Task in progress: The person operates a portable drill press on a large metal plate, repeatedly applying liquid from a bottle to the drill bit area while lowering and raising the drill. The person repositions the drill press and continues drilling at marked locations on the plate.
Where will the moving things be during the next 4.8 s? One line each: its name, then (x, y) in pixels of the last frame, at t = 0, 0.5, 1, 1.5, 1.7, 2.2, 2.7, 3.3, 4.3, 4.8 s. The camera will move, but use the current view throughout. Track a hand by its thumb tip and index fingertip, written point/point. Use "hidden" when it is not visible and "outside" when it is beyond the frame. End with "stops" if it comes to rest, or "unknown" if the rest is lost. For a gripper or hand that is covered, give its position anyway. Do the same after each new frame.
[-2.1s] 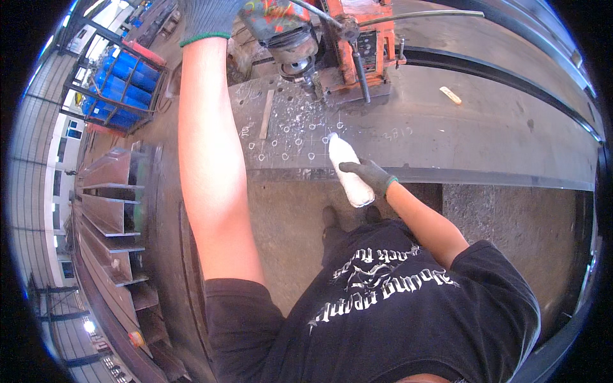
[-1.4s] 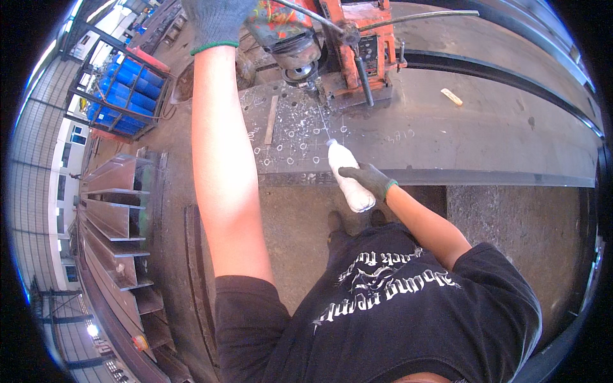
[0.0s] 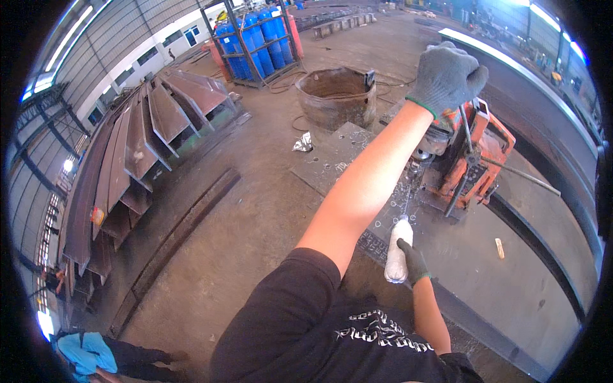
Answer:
left hand: (483, 73)/(466, 75) (479, 71)/(465, 74) (479, 70)/(465, 74) (476, 71)/(466, 73) (474, 70)/(466, 72) (474, 70)/(468, 70) (474, 69)/(468, 67) (472, 69)/(468, 68) (467, 70)/(462, 70) (472, 67)/(466, 67)

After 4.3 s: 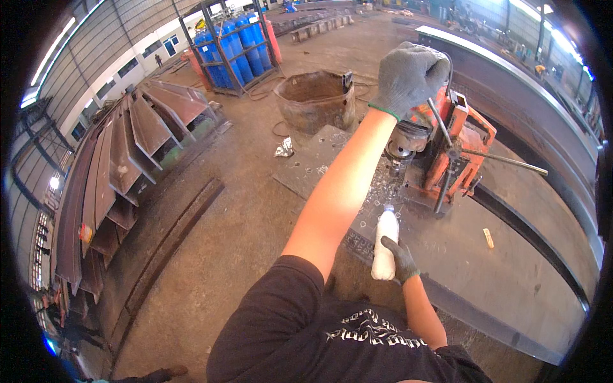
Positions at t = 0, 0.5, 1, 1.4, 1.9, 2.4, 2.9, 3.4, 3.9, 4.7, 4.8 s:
three-spoke drill press feed handle: (453, 151) (458, 151) (461, 153) (460, 152) (460, 153) (460, 153) (459, 152) (458, 152) (454, 151) (429, 137) (425, 135)
left hand: (446, 66)/(440, 66) (449, 62)/(444, 63) (443, 62)/(435, 62) (443, 61)/(436, 62) (439, 62)/(431, 63) (439, 63)/(430, 63) (438, 62)/(429, 61) (435, 62)/(426, 61) (435, 65)/(426, 67) (441, 76)/(423, 82) (441, 77)/(419, 82)
right hand: (384, 239)/(383, 234) (383, 240)/(382, 244) (382, 241)/(380, 246) (385, 238)/(382, 241) (382, 241)/(380, 246) (381, 241)/(380, 247) (382, 241)/(380, 247) (385, 237)/(385, 237) (380, 237)/(380, 243) (377, 228)/(378, 234) (376, 226)/(379, 230)

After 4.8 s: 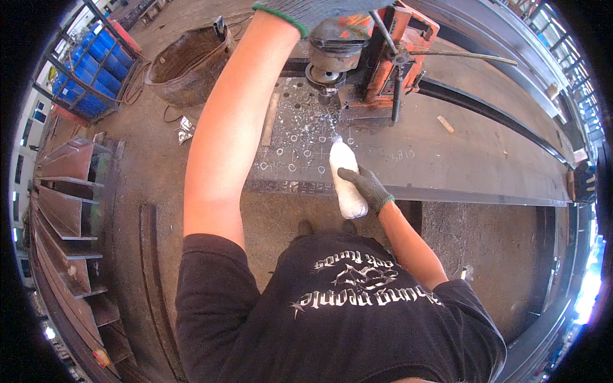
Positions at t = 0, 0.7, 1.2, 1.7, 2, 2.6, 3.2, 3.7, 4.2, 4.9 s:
plastic bottle of white coolant: (347, 179) (336, 182) (333, 183) (332, 181) (332, 182) (331, 182) (331, 183) (331, 182) (330, 183) (335, 169)
three-spoke drill press feed handle: (399, 57) (374, 54) (367, 53) (368, 53) stops
left hand: outside outside outside outside outside stops
right hand: (341, 169)/(342, 168) (329, 172)/(332, 172) (327, 172)/(331, 176) (326, 171)/(329, 172) (325, 171)/(329, 174) (324, 172)/(328, 177) (324, 172)/(327, 176) (324, 172)/(327, 176) (323, 173)/(327, 175) (325, 169)/(340, 158)

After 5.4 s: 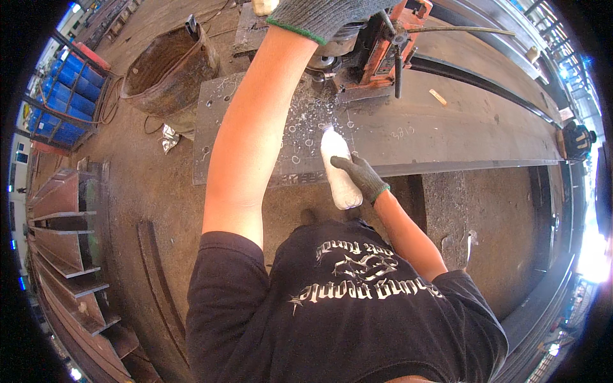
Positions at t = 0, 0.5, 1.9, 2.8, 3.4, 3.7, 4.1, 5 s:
three-spoke drill press feed handle: (399, 36) (399, 38) (397, 37) (400, 38) (400, 39) (401, 39) (423, 41) (415, 38)
right hand: (333, 159)/(334, 159) (335, 160)/(336, 163) (334, 160)/(335, 163) (335, 156)/(334, 154) (334, 163)/(334, 166) (334, 162)/(334, 164) (335, 159)/(334, 150) (343, 146)/(337, 156)

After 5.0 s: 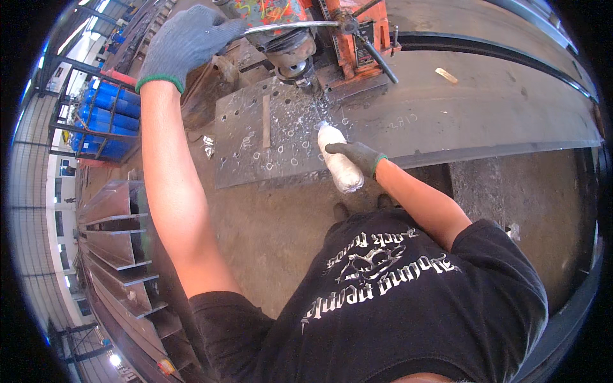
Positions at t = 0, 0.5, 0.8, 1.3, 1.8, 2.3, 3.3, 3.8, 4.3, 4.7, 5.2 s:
plastic bottle of white coolant: (339, 158) (343, 156) (344, 155) (344, 154) (347, 156) (347, 156) (348, 154) (351, 150) stops
left hand: (238, 28)/(217, 34) (234, 30)/(207, 39) (237, 31)/(209, 41) (230, 32)/(204, 42) (232, 33)/(203, 45) (233, 35)/(202, 47) (237, 36)/(208, 46) (241, 35)/(214, 51) (242, 38)/(218, 54) stops
right hand: (327, 146)/(331, 154) (332, 145)/(335, 152) (332, 144)/(334, 152) (332, 144)/(334, 149) (335, 146)/(337, 149) (334, 146)/(336, 153) (337, 146)/(337, 148) (339, 142)/(340, 144) stops

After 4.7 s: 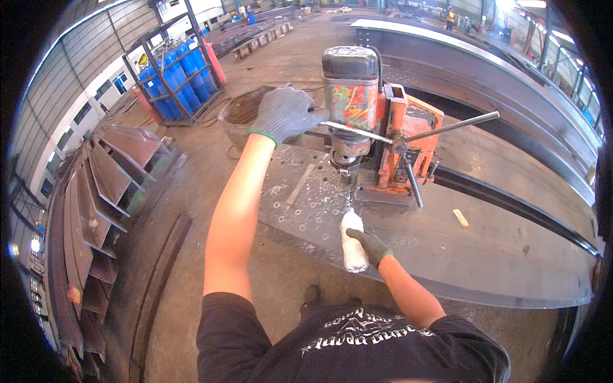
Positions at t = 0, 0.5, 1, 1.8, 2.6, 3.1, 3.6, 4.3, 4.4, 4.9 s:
plastic bottle of white coolant: (353, 241) (354, 242) (353, 242) (352, 244) (356, 233) (351, 236) (354, 237) (348, 234) (347, 235) (341, 240)
three-spoke drill press feed handle: (398, 144) (399, 144) (400, 144) (398, 145) (399, 146) (391, 148) (388, 150) (374, 148) (371, 149) (363, 147)
left hand: (327, 115)/(305, 114) (327, 116)/(306, 115) (327, 122)/(307, 119) (324, 127)/(304, 115) (331, 121)/(320, 108) (321, 125)/(299, 120) (320, 124)/(302, 120) (318, 127)/(308, 122) stops
right hand: (349, 231)/(347, 235) (350, 231)/(348, 237) (349, 231)/(347, 235) (349, 232)/(346, 239) (352, 217)/(346, 224) (349, 225)/(345, 229) (351, 226)/(347, 230) (346, 222)/(344, 227) (343, 224)/(342, 229) (336, 226)/(336, 234)

